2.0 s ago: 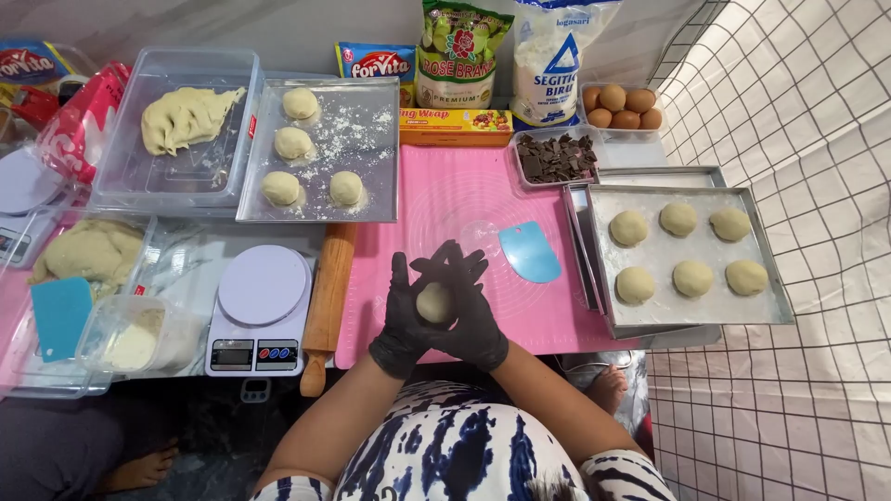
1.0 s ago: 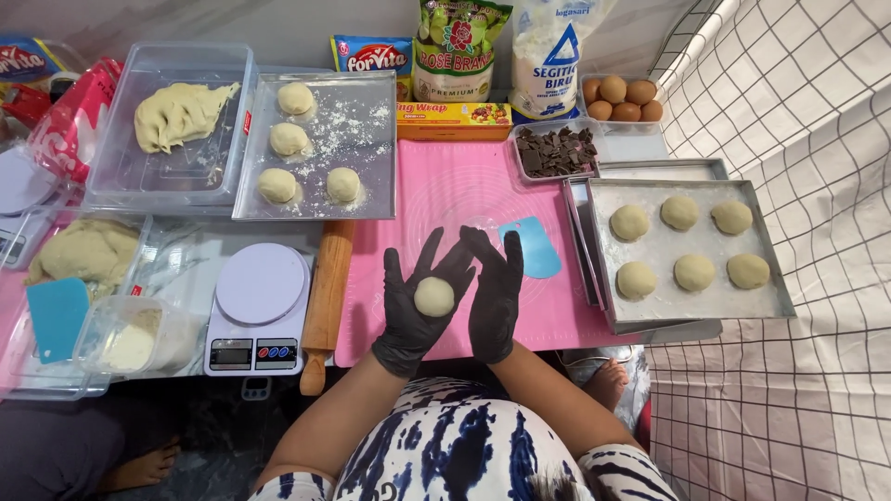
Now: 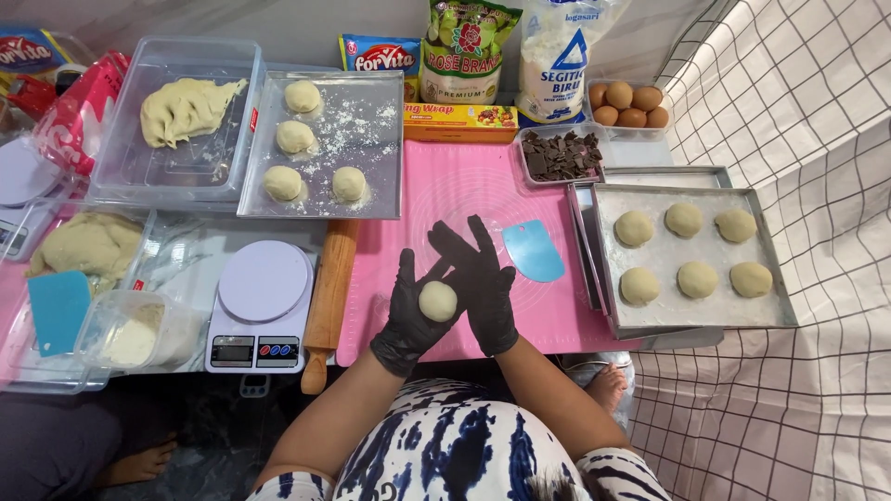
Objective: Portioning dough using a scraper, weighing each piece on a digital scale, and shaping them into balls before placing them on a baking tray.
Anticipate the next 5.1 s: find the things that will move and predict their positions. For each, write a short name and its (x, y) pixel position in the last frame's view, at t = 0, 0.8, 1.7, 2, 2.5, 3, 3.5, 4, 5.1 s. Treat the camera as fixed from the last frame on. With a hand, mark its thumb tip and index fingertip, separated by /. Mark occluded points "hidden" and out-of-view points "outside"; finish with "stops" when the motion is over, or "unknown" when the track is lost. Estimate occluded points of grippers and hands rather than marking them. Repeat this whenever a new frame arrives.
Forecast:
round dough ball: (437, 301) (432, 291) (443, 300) (443, 299) (422, 292) (423, 290) (426, 282) (426, 274) (369, 121)
left hand: (407, 252)/(455, 249) (394, 251)/(439, 232) (417, 247)/(463, 242) (410, 248)/(463, 241) (376, 246)/(438, 229) (371, 250)/(415, 228) (365, 260)/(389, 233) (360, 269)/(351, 241) (378, 307)/(353, 280)
right hand: (518, 272)/(468, 219) (471, 286)/(485, 227) (433, 272)/(443, 224) (434, 280)/(424, 234) (498, 242)/(484, 203) (407, 322)/(414, 264) (419, 286)/(409, 265) (428, 270)/(410, 247) (364, 140)/(353, 100)

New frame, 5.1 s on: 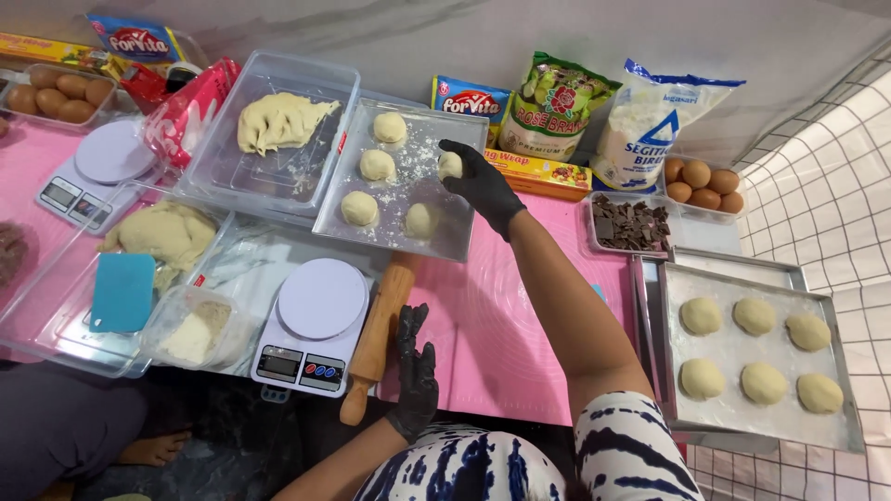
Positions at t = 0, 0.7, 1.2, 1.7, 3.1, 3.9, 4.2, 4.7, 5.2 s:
blue plastic dough scraper: (599, 294) (599, 294) (599, 294) (599, 294) (581, 306) (495, 211) (347, 91) (267, 91) (241, 79)
left hand: (425, 348)/(406, 317) (424, 348)/(410, 317) (422, 346)/(415, 313) (414, 344)/(410, 311) (307, 301)/(299, 281) (279, 173)/(254, 149) (291, 160)/(249, 125) (298, 145)/(252, 116) (296, 145)/(264, 125)
right hand: (445, 185)/(440, 146) (434, 153)/(427, 124) (396, 167)/(395, 137) (510, 193)/(522, 152) (563, 329)/(584, 288) (508, 200)/(523, 179) (347, 87)/(362, 64) (279, 98)/(276, 72) (258, 96)/(244, 75)

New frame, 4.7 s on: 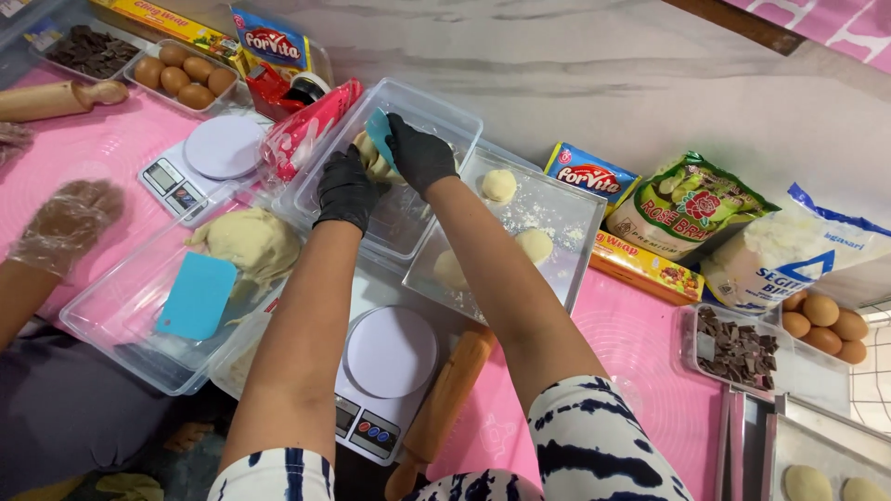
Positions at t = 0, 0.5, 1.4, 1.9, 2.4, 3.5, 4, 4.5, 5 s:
blue plastic dough scraper: (380, 136) (360, 123) (380, 146) (354, 128) (375, 146) (355, 134) (385, 155) (620, 256) (682, 412)
left hand: (388, 184)/(352, 145) (385, 181)/(360, 155) (376, 172)/(361, 150) (376, 174)/(357, 158) (380, 179)/(366, 162) (372, 177)/(363, 161) (369, 172)/(360, 155) (404, 161)/(372, 139) (367, 155)/(358, 145)
right hand: (388, 143)/(391, 115) (370, 140)/(361, 115) (390, 161)/(387, 143) (363, 140)/(357, 127) (385, 146)/(378, 131) (372, 147)/(348, 120) (388, 160)/(385, 141) (620, 250)/(621, 258) (691, 419)/(705, 397)

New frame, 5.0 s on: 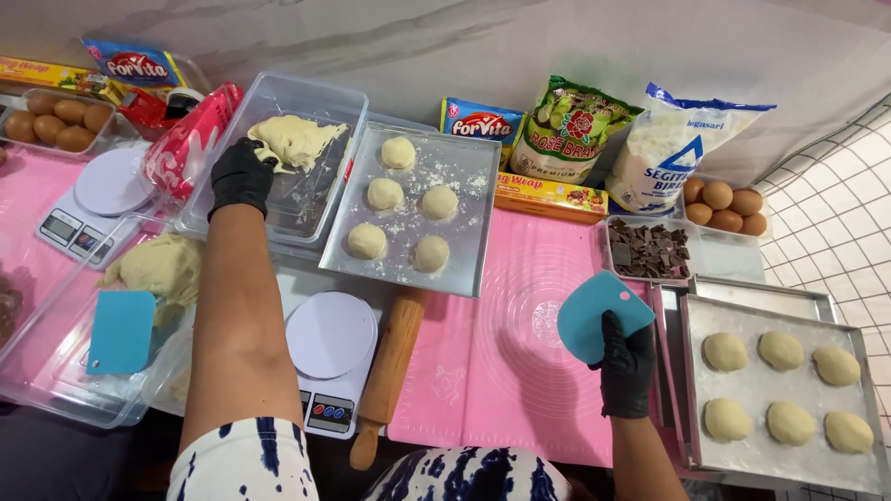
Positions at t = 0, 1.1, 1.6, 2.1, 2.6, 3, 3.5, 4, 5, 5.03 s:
blue plastic dough scraper: (603, 316) (286, 129) (247, 133) (262, 144) (253, 144) (302, 121) (557, 338) (579, 418) (602, 436) (596, 424)
small rough piece of dough: hidden (275, 171) (269, 166) (270, 173) (265, 155) (259, 136) (457, 416) (491, 427) (496, 413) (497, 408)
left hand: (271, 156)/(261, 148) (280, 183)/(267, 170) (276, 176)/(265, 168) (278, 172)/(264, 167) (272, 162)/(264, 161) (237, 117)/(245, 107) (444, 397)/(467, 369) (490, 414)/(498, 388) (483, 401)/(493, 369) (478, 391)/(490, 364)
right hand: (611, 320)/(623, 298) (308, 134)/(299, 98) (270, 136)/(221, 102) (274, 136)/(240, 110) (275, 142)/(252, 121) (317, 110)/(329, 90) (583, 351)/(590, 324) (604, 428)/(613, 405) (633, 440)/(638, 405) (630, 432)/(639, 399)

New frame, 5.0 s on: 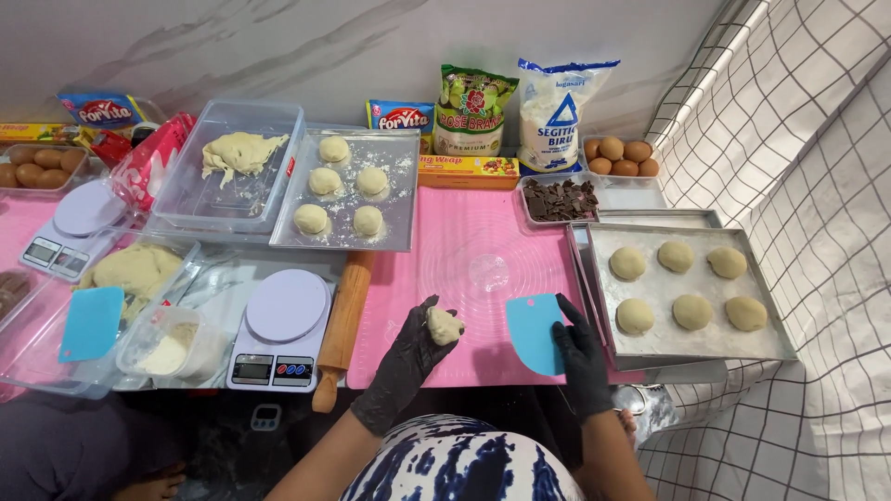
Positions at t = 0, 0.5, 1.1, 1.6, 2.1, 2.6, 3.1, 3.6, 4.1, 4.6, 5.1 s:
blue plastic dough scraper: (535, 333) (535, 313) (526, 325) (531, 326) (524, 320) (524, 292) (537, 293) stops
small rough piece of dough: (444, 327) (448, 320) (467, 326) (472, 326) (472, 326) (472, 326) (463, 332) (503, 319) (509, 314) (512, 314) (471, 319)
left hand: (423, 312)/(436, 296) (458, 327)/(442, 296) (478, 337)/(475, 300) (463, 313)/(454, 280) (453, 342)/(436, 307) (452, 341)/(437, 307) (449, 339)/(432, 308) (300, 369)/(282, 342) (292, 390)/(281, 359) (282, 384)/(279, 359) (417, 363)/(396, 323)
right hand: (559, 327)/(564, 301) (548, 311)/(574, 290) (547, 323)/(566, 300) (553, 324)/(570, 302) (544, 319)/(558, 295) (533, 291)/(541, 259) (463, 340)/(458, 317) (514, 316)/(501, 299) (523, 310)/(509, 296) (524, 310)/(511, 297) (484, 315)/(472, 301)

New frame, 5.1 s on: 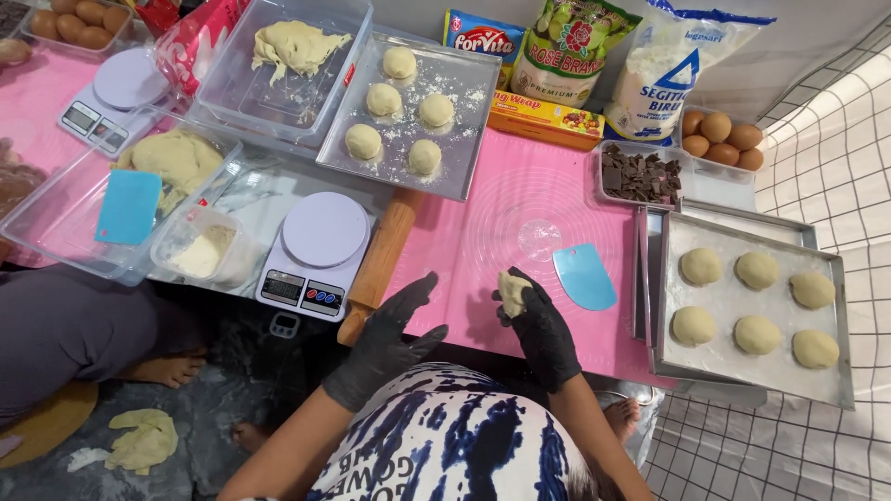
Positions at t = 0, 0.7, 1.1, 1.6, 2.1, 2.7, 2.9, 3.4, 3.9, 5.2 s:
small rough piece of dough: (512, 292) (417, 285) (308, 243) (328, 227) (325, 235) stops
left hand: (450, 329)/(437, 284) (433, 295)/(420, 262) (333, 249)/(312, 222) (323, 224)/(324, 200) (249, 198)/(239, 182) (281, 208)/(278, 194) (280, 182)/(275, 168) (305, 76)/(296, 56) (308, 73)/(293, 64) (283, 23)/(284, 22)
right hand: (528, 292)/(516, 273) (539, 285)/(536, 261) (555, 281)/(556, 264) stops

